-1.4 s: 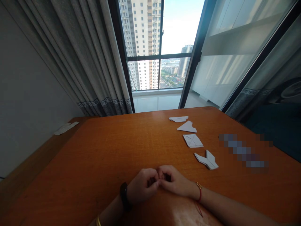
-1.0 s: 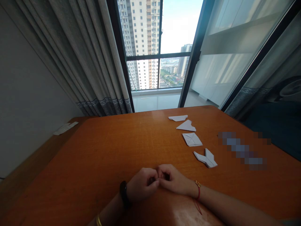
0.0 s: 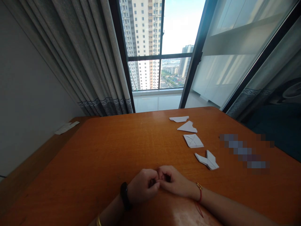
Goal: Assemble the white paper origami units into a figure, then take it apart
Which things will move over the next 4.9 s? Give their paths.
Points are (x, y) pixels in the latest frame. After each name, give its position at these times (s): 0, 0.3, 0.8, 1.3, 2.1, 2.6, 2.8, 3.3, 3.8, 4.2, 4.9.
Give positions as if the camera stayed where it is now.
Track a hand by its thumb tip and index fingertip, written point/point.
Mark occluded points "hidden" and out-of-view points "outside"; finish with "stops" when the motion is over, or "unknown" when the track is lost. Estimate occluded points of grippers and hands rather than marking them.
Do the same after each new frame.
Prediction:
left hand: (157, 185)/(155, 188) (156, 185)/(155, 187) (156, 184)/(154, 186) (157, 181)/(154, 185) (160, 179)/(158, 187) (159, 179)/(161, 185) (158, 180)/(160, 186) stops
right hand: (159, 183)/(163, 184) (159, 183)/(163, 183) (157, 182)/(162, 183) (157, 182)/(161, 182) (157, 180)/(166, 181) (160, 179)/(171, 180) stops

